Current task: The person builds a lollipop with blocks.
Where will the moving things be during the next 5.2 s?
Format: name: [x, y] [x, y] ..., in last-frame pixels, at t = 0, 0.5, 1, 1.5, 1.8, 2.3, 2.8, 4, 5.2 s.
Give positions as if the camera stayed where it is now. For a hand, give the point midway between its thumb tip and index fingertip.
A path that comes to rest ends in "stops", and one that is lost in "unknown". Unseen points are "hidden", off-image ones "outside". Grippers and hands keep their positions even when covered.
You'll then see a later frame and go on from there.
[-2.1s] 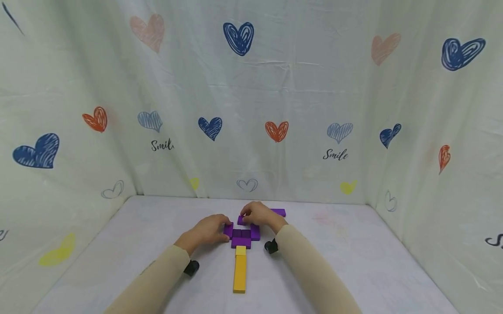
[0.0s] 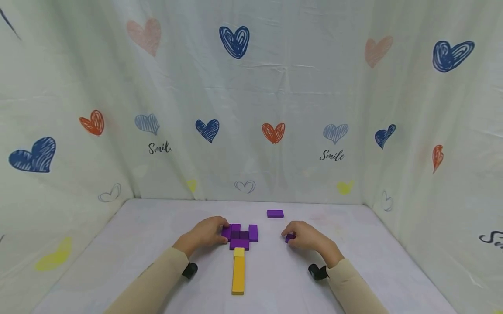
small purple cube block: [289, 237] [288, 238] [287, 240] [282, 237] [276, 232] [263, 223] [252, 219] [245, 222] [244, 228]
right hand: [285, 242] [285, 242] [286, 241] [280, 238] [274, 234] [260, 225] [249, 220] [241, 223] [241, 228]

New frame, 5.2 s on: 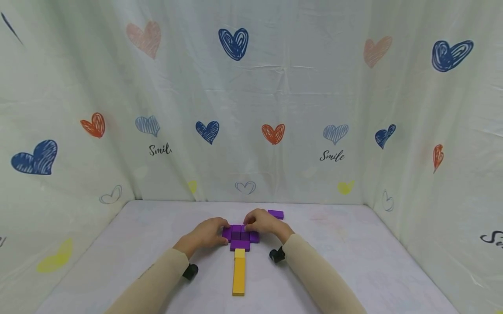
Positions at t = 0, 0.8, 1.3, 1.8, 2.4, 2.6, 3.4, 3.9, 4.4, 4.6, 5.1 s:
purple rectangular block: [276, 215] [276, 215] [276, 215] [275, 214] [266, 214] [257, 215] [242, 219] stops
right hand: [241, 229] [252, 236] [254, 233] [272, 216] [263, 215] [255, 216] [240, 221] stops

